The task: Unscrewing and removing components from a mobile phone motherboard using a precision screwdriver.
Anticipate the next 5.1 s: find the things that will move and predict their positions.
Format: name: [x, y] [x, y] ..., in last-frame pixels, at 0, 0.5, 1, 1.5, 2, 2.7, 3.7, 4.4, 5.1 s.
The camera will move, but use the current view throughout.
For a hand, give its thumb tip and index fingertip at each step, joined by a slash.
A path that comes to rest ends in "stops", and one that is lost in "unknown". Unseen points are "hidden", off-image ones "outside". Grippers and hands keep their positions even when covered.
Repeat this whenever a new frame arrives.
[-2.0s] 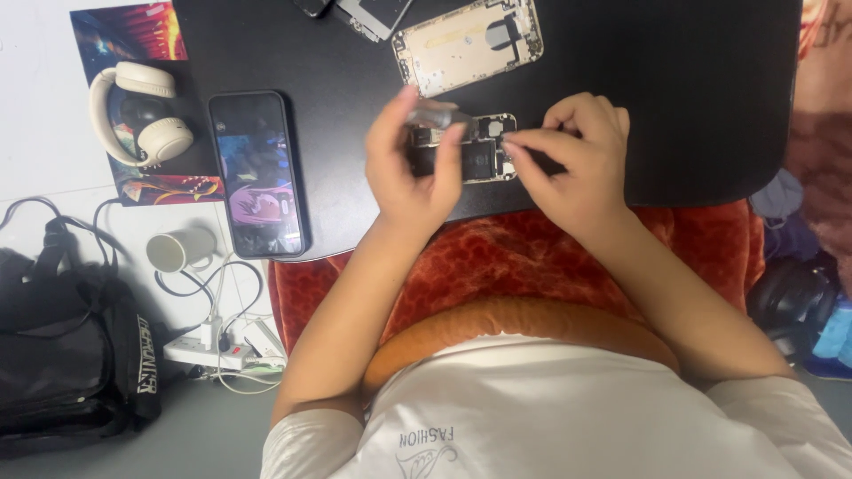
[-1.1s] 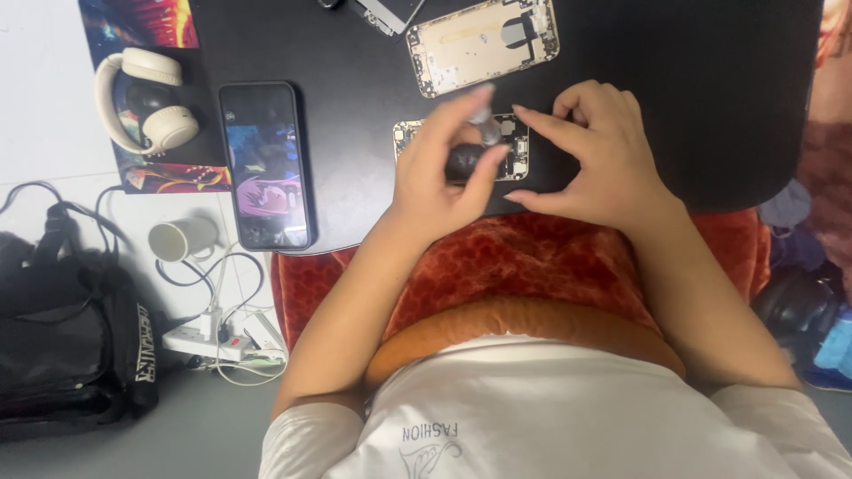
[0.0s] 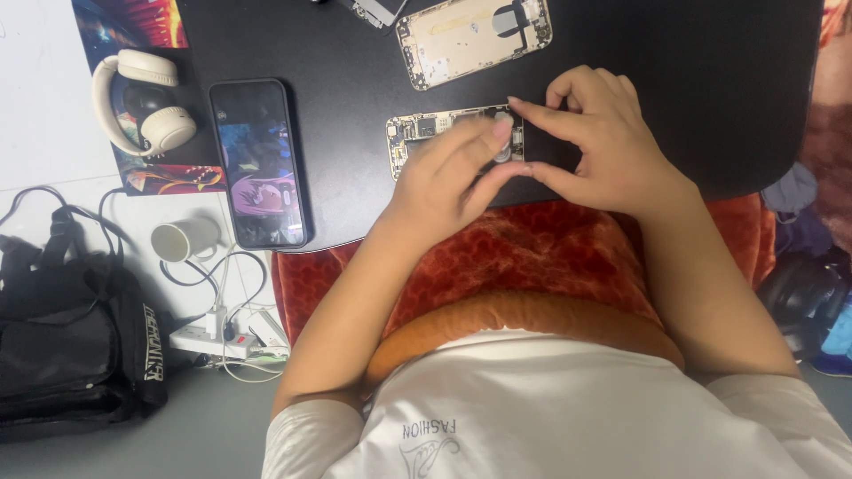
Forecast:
silver precision screwdriver: [502, 140] [500, 160] [497, 155] [496, 147] [456, 127] [412, 123] [491, 103] hidden hidden
left hand: [521, 168]/[508, 125] [509, 173]/[500, 148] [511, 166]/[499, 135] [506, 165]/[494, 128] [491, 142]/[443, 101] [452, 127]/[386, 104] [516, 119]/[490, 69] [531, 145]/[546, 116] [533, 156]/[539, 122]
right hand: [521, 166]/[509, 105] [522, 165]/[508, 108] [521, 165]/[511, 103] [521, 165]/[510, 105] [518, 169]/[510, 104] [507, 109]/[508, 115] [502, 169]/[512, 97] [508, 160]/[512, 102] [515, 156]/[525, 112]

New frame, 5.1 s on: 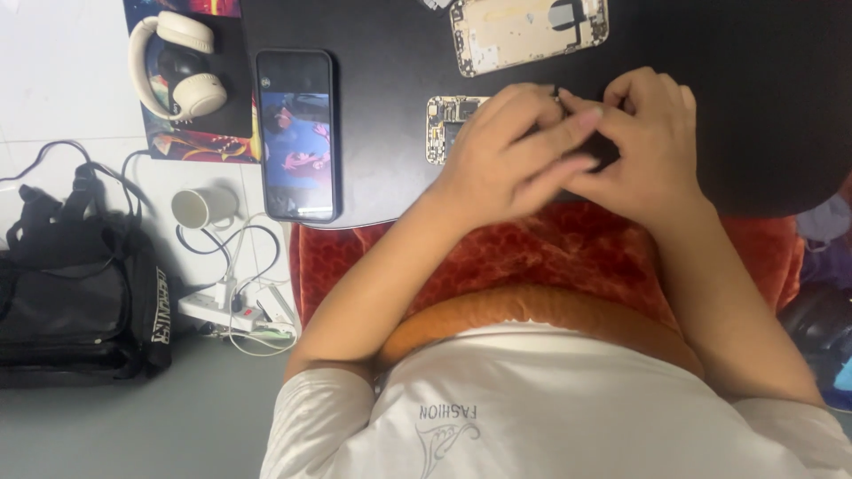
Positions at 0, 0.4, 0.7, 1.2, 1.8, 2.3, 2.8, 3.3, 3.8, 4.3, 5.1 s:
silver precision screwdriver: hidden hidden hidden hidden [539, 92] [556, 100] [555, 100] [549, 98] [550, 98] [539, 95] [551, 100]
left hand: [582, 153]/[596, 118] [561, 154]/[601, 122] [560, 155]/[597, 120] [559, 148]/[594, 112] [551, 115]/[535, 53] [564, 127]/[563, 68] [567, 127]/[566, 67] [562, 123]/[556, 65] [562, 122]/[553, 64] [560, 122]/[540, 56] [565, 126]/[557, 67]
right hand: [555, 155]/[572, 110] [557, 159]/[563, 102] [553, 159]/[566, 104] [556, 158]/[572, 109] [541, 168]/[564, 97] stops

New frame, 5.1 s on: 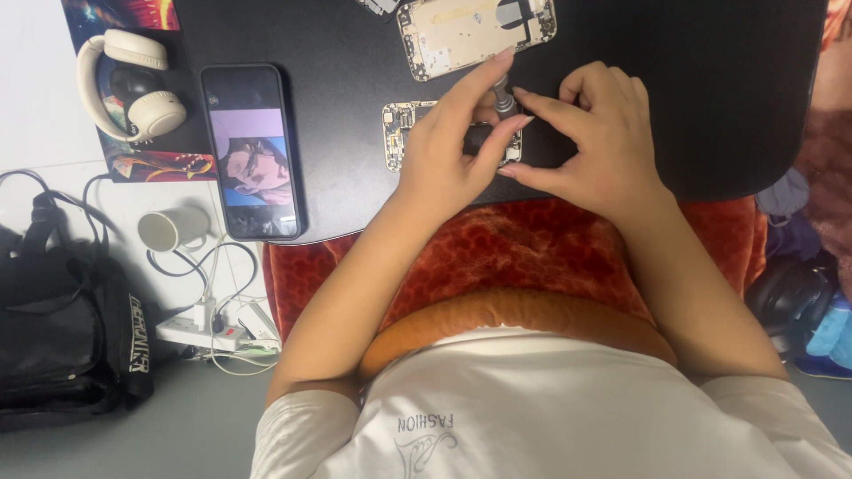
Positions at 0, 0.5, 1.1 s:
left hand: [521, 123]/[505, 64] [526, 131]/[535, 89] [525, 110]/[525, 41]

